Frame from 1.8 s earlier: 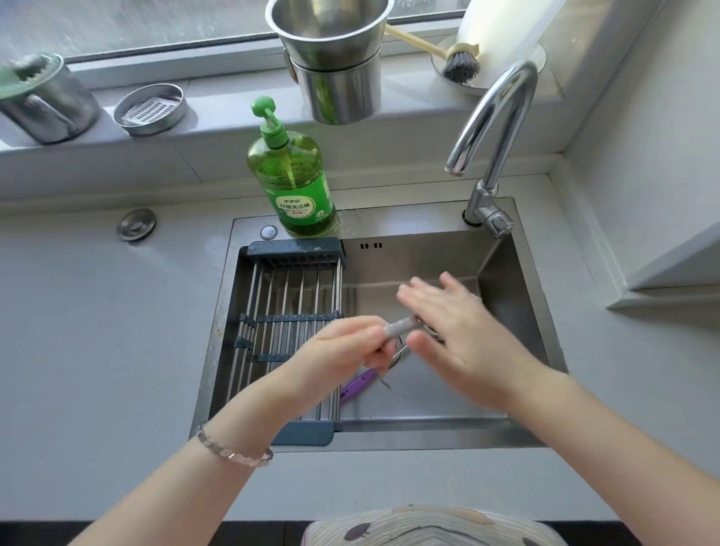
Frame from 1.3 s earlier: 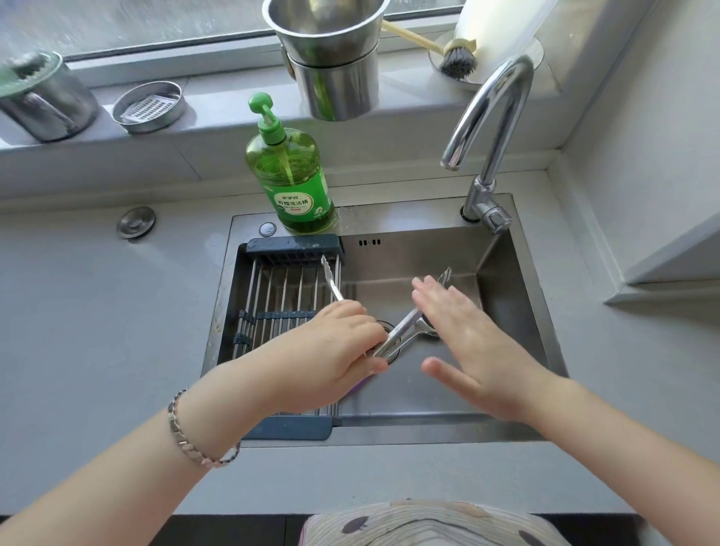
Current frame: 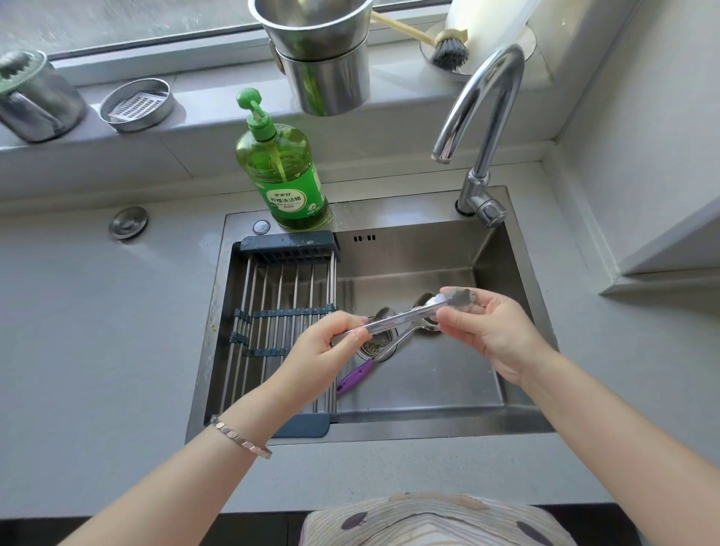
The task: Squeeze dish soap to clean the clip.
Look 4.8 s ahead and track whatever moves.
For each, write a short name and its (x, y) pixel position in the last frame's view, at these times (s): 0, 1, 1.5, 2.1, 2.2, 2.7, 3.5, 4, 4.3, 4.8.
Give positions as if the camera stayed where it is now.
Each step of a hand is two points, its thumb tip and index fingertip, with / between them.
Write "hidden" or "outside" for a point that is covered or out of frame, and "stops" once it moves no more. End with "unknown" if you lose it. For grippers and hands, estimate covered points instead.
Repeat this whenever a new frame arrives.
metal tongs: (399, 319) (392, 298) (378, 300) (385, 291) (384, 290) (378, 294) (379, 301) (305, 237) (273, 221) (267, 209)
left hand: (364, 331)/(368, 352) (384, 331)/(370, 342) (375, 335)/(368, 341) (378, 346)/(381, 337) (377, 349)/(378, 334) (374, 374)/(385, 338) (371, 377)/(374, 355) (312, 256)/(318, 283) (280, 229)/(283, 250) (272, 221)/(273, 239)
right hand: (435, 314)/(435, 293) (439, 356)/(407, 310) (452, 316)/(441, 294) (356, 391)/(364, 325) (365, 369)/(374, 312) (368, 383)/(360, 341) (371, 319)/(369, 311) (365, 265)/(357, 278) (275, 125)/(285, 152) (234, 103)/(240, 121)

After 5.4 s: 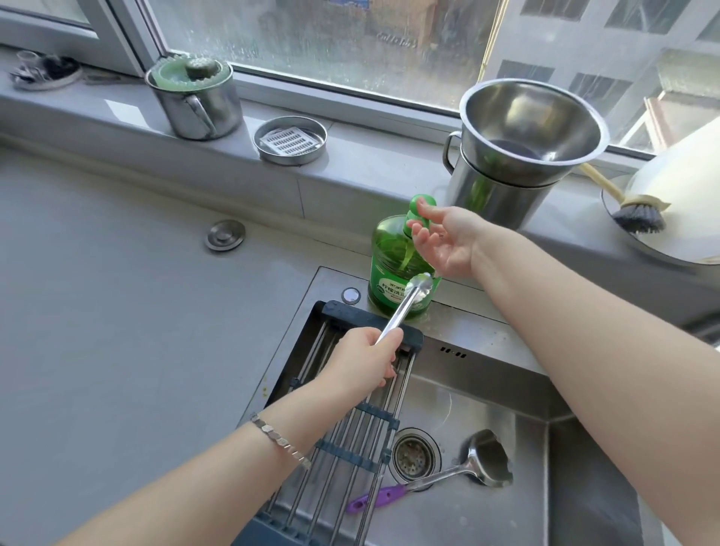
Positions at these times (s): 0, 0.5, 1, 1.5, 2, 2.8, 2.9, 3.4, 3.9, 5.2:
metal tongs: (397, 315) (441, 376) (524, 485) (577, 532) outside outside outside outside outside outside
left hand: (396, 326)/(393, 356) (438, 406)/(435, 407) (483, 516)/(495, 543) outside outside outside outside outside outside outside
right hand: (409, 199)/(406, 224) (451, 328)/(401, 340) outside/(518, 416) outside/(484, 471) outside/(559, 462) outside/(535, 502) outside/(542, 498) outside/(489, 541) outside/(535, 541) (550, 523)/(549, 528)

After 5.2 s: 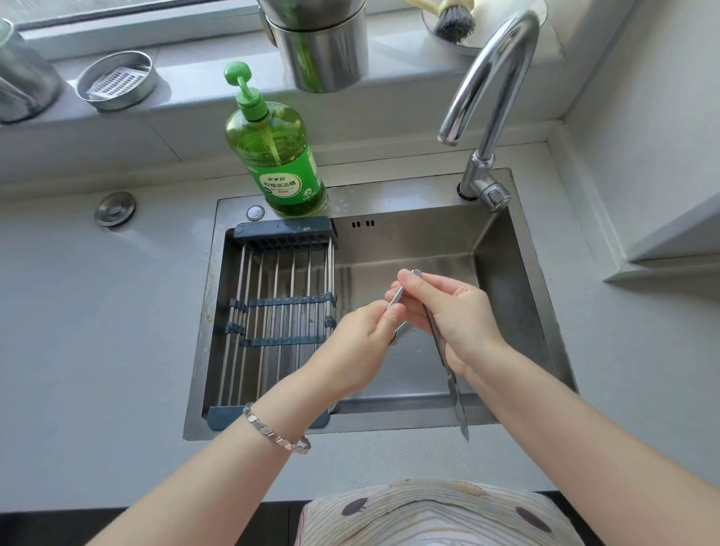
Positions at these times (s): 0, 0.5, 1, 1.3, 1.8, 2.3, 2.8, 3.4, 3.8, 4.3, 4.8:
metal tongs: (428, 332) (427, 341) (403, 314) (398, 296) (406, 326) (432, 355) (402, 314) (397, 306) (395, 304) (387, 301) (394, 293)
left hand: (401, 301)/(395, 334) (394, 307)/(387, 341) (389, 320)/(398, 339) (398, 330)/(387, 335) (404, 355)/(389, 361) (383, 361)/(388, 378) (421, 352)/(421, 357) (379, 336)/(369, 353) (375, 340)/(369, 354) (366, 341)/(357, 356) (385, 362)/(374, 367)
right hand: (396, 276)/(395, 278) (396, 281)/(391, 278) (419, 311)/(415, 279) (419, 334)/(401, 318) (411, 367)/(394, 317) (410, 321)/(415, 305) (430, 279)/(423, 277) (445, 343)/(445, 298) (449, 335)/(444, 302) (438, 329)/(442, 297) (377, 374)/(376, 329)

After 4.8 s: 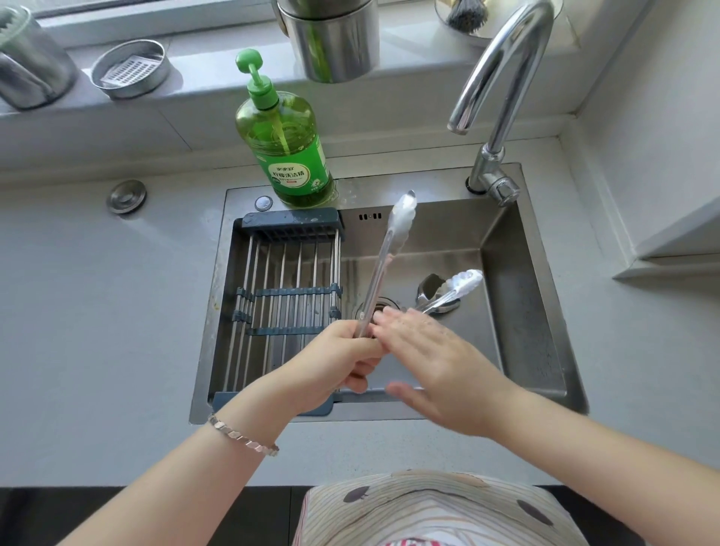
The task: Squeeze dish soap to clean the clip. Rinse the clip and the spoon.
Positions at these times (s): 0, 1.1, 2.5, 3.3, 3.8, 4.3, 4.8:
metal tongs: (399, 281) (401, 214) (423, 218) (415, 245) (435, 200) (460, 194) (465, 204)
left hand: (389, 350)/(378, 353) (404, 229)/(402, 241) (430, 233)/(426, 248) (420, 274)/(408, 292) (441, 184)/(437, 227) (435, 200)/(439, 220) (459, 187)/(440, 212)
right hand: (381, 361)/(381, 317) (490, 168)/(491, 197) (417, 200)/(410, 198) (439, 167)/(414, 185) (430, 173)/(423, 178) (501, 163)/(492, 166) (506, 188)/(499, 188)

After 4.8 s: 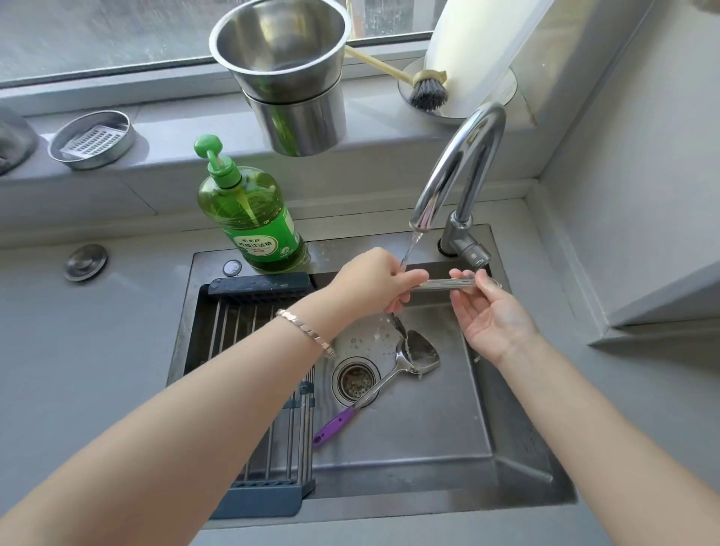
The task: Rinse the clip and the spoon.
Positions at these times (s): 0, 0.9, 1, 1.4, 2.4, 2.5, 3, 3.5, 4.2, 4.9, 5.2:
metal tongs: (433, 287) (366, 328) (377, 323) (383, 328) (414, 261) (421, 256) (431, 266) (352, 299) (433, 285) (391, 316) (373, 312)
left hand: (425, 272)/(408, 297) (336, 314)/(353, 322) (344, 327)/(362, 335) (359, 377)/(377, 370) (406, 256)/(402, 297) (417, 255)/(408, 301) (425, 282)/(408, 309) (351, 324)/(350, 314) (424, 286)/(423, 291) (373, 294)/(382, 339) (357, 295)/(364, 333)
right hand: (473, 268)/(467, 271) (424, 303)/(411, 303) (413, 291)/(400, 287) (393, 259)/(388, 287) (421, 248)/(409, 254) (418, 244)/(408, 258) (419, 244)/(422, 263) (405, 272)/(382, 275) (505, 251)/(484, 252) (391, 278)/(374, 275) (374, 277)/(359, 281)

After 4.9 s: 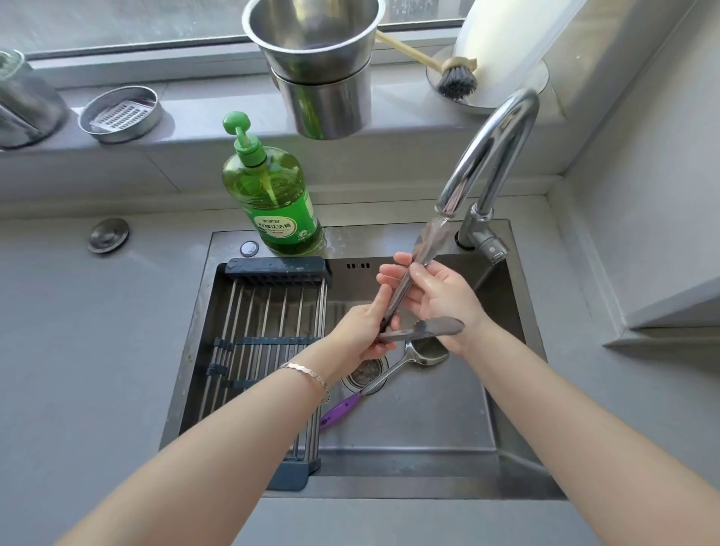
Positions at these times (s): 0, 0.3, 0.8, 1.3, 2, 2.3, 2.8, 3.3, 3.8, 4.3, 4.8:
metal tongs: (407, 302) (390, 297) (416, 295) (357, 376) (359, 348) (373, 327) (258, 368) (266, 375) (274, 383) (282, 390) (152, 417)
metal spatula with purple handle: (385, 376) (385, 376) (385, 376) (385, 376) (387, 340) (426, 357) (408, 346) (368, 307) (368, 314) (323, 321) (305, 355)
left hand: (390, 280)/(397, 324) (374, 280)/(379, 317) (434, 283)/(433, 290) (373, 344)/(378, 345) (361, 346)/(375, 342) (407, 331)/(398, 320) (369, 365)/(351, 356) (339, 317)/(328, 322) (341, 319)/(332, 325) (299, 343)/(282, 356) (280, 348)/(266, 365)
right hand: (410, 265)/(394, 260) (393, 262)/(378, 265) (481, 331)/(467, 328) (426, 383)/(422, 386) (414, 333)/(407, 331) (455, 308)/(448, 309) (456, 302)/(452, 302) (388, 337)/(367, 312) (407, 323)/(377, 305) (409, 291)/(417, 258) (379, 280)/(387, 272)

